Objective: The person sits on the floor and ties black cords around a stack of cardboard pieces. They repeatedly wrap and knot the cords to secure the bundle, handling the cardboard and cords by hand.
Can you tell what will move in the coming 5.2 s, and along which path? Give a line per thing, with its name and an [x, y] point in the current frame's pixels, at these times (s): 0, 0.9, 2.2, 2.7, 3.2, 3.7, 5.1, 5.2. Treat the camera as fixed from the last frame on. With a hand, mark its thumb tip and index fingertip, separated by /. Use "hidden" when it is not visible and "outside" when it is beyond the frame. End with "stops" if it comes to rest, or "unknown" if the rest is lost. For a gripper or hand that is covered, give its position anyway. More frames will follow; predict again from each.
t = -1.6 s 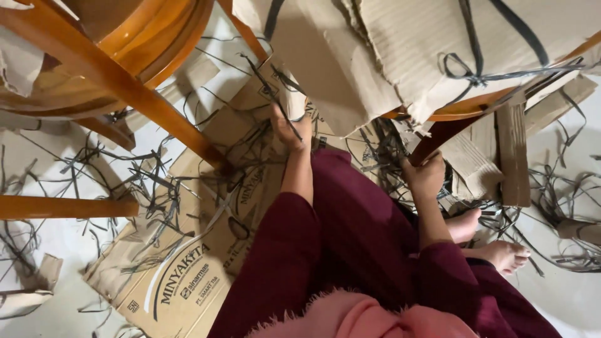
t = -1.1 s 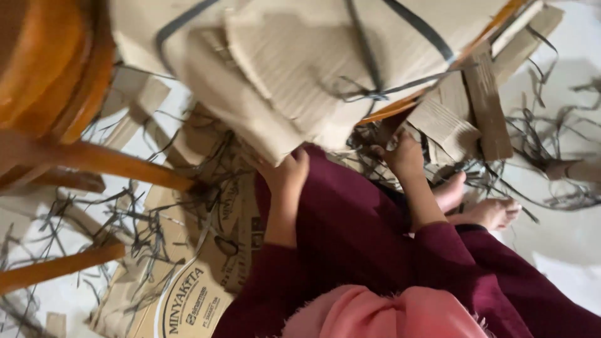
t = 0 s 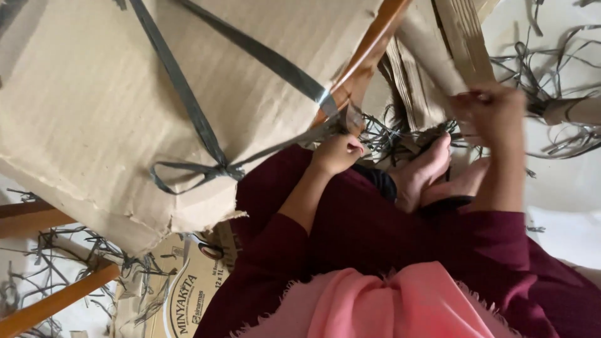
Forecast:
small cardboard piece: [432, 58] [355, 136] [358, 102] [359, 111] [358, 114] [364, 109] [366, 92] [364, 95]
short black cord: hidden hidden hidden [447, 105] [432, 113] [365, 143] [398, 86] [398, 107]
left hand: [360, 149]/[364, 152] [353, 159]/[328, 148] [345, 115]/[313, 99] [344, 139]/[357, 119] [363, 167]/[370, 132] [359, 144]/[359, 142] [372, 132]/[371, 102] [366, 131]/[370, 106]
right hand: [463, 99]/[463, 92] [376, 154]/[378, 148] [374, 123]/[376, 92] [425, 116]/[430, 113] [431, 115]/[420, 117] [358, 163]/[365, 133] [400, 86]/[397, 85] [380, 84]/[373, 82]

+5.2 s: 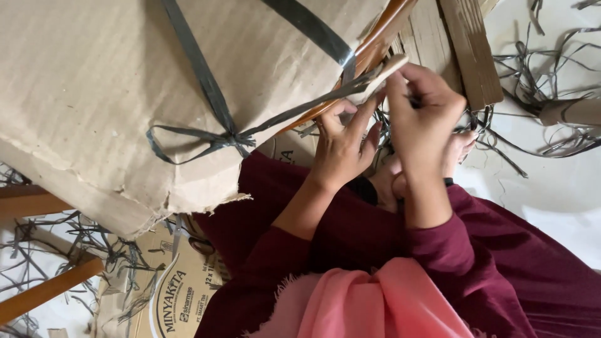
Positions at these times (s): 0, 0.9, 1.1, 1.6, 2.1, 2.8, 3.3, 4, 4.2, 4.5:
small cardboard piece: [374, 83] [362, 95] [364, 96] [372, 87] [366, 94] [372, 90] stops
short black cord: [409, 96] hidden hidden [332, 135] [373, 109] [362, 132] [361, 135] [359, 113] [356, 111] [354, 117]
left hand: [373, 122]/[380, 94] [320, 86]/[344, 84] [317, 85]/[330, 88] [347, 114]/[348, 99] [360, 124]/[375, 120] [369, 111]/[388, 116] [364, 111]/[381, 113] [348, 118]/[338, 109] [366, 119]/[364, 115] [355, 122]/[351, 121]
right hand: [393, 71]/[386, 69] [396, 49]/[403, 57] [401, 34]/[404, 36] [399, 63]/[395, 49] [387, 112]/[384, 102] [354, 134]/[364, 128] [384, 121]/[378, 124] [377, 110]/[368, 116] [375, 112]/[364, 117] [383, 111]/[374, 111]

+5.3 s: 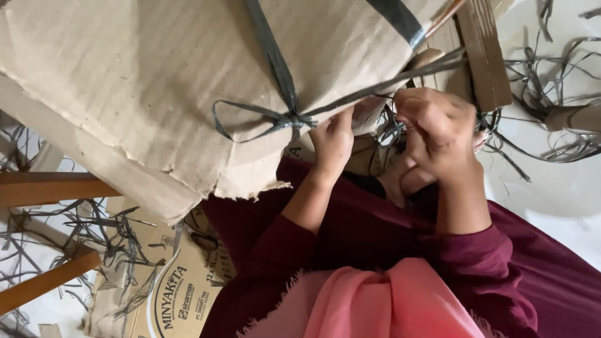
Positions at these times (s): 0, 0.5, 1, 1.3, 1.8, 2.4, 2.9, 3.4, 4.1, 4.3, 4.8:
left hand: [355, 93]/[345, 81] [379, 98]/[353, 74] [381, 97]/[375, 97] [390, 105]/[387, 100] [380, 98]/[372, 92] [369, 110]/[378, 92] [361, 114]/[358, 100] [382, 109]/[374, 103] [358, 99]/[340, 120] [368, 89]/[345, 80] [363, 178]/[359, 162]
right hand: [395, 113]/[397, 120] [396, 97]/[394, 107] [405, 114]/[405, 121] [384, 124]/[382, 126] [393, 100]/[393, 103] [387, 101]/[390, 96] [388, 95]/[384, 101] [382, 99]/[382, 103] [388, 100]/[390, 102] [398, 91]/[401, 93] [397, 134]/[399, 130]

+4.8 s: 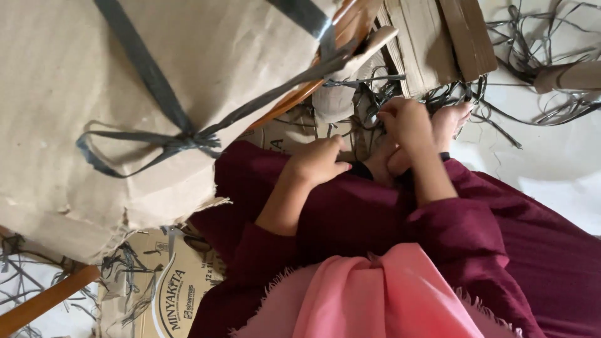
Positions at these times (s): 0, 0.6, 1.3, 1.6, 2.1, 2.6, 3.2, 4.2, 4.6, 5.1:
short black cord: [377, 115] [380, 76] [376, 64] [311, 114] [309, 137] [351, 108] [336, 114] [340, 115] [335, 114] [336, 110]
left hand: [346, 166]/[341, 149] [329, 146]/[323, 130] [308, 94]/[292, 67] [311, 80]/[299, 61] [312, 121]/[311, 118] [329, 113]/[344, 106] [338, 112]/[341, 108] [334, 113]/[340, 116] [316, 110]/[321, 113] [308, 108]/[311, 115]
right hand: [380, 115]/[381, 110] [400, 73]/[393, 72] [381, 45]/[376, 58] [371, 65]/[379, 76] [363, 87]/[362, 93] [363, 117]/[360, 110] [344, 118]/[342, 104] [343, 118]/[340, 119] [339, 116]/[341, 115] [338, 115]/[344, 118]

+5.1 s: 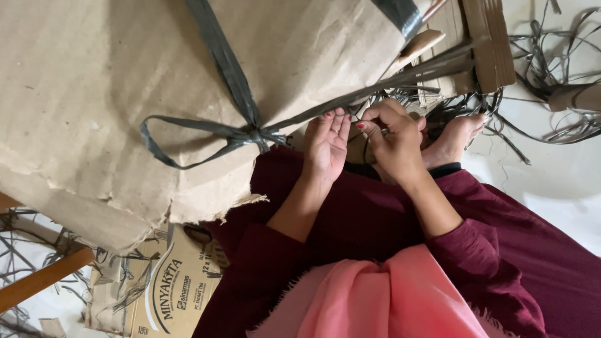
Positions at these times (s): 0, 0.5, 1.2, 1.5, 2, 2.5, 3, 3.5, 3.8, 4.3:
short black cord: [355, 115] [359, 132] [357, 107] [366, 113] [362, 113] [354, 107] [353, 107] [354, 108] [353, 108] [356, 112]
left hand: [326, 110]/[328, 117] [329, 108]/[326, 108] [348, 108]/[346, 103] [365, 109]/[364, 115] [359, 111]/[359, 113] [355, 110]/[352, 112] [350, 108]/[349, 110] [352, 110]/[350, 112] [356, 111]/[353, 111] [352, 119]/[353, 114]
right hand: [357, 120]/[362, 124] [378, 122]/[375, 124] [365, 119]/[369, 123] [368, 126]/[372, 130] [362, 121]/[369, 116] [363, 110]/[364, 109] [362, 110]/[362, 112] [359, 110]/[363, 107] [361, 108]/[362, 106] [359, 108]/[358, 105]

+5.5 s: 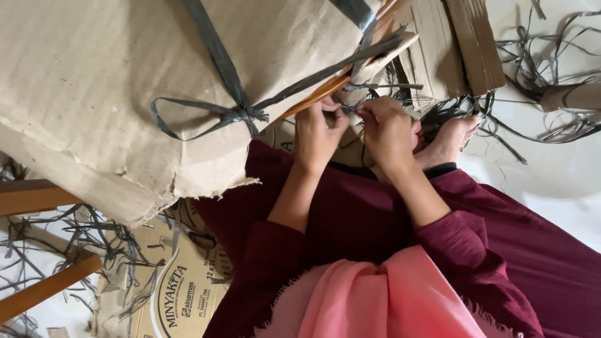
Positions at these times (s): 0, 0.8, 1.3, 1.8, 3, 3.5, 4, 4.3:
short black cord: hidden hidden hidden [382, 101] [373, 133] [378, 122] [426, 60] [376, 77]
left hand: [337, 112]/[331, 105] [358, 164]/[354, 149] [362, 168]/[361, 152] [361, 167]/[361, 153] [384, 139]/[383, 133] [349, 126]/[347, 120] [325, 102]/[325, 97] [323, 94]/[329, 100]
right hand: [358, 109]/[359, 107] [388, 144]/[384, 141] [379, 120]/[388, 108] [372, 110]/[380, 90] [378, 158]/[366, 132] [416, 123]/[412, 123] [438, 75]/[439, 72] [383, 75]/[371, 78]

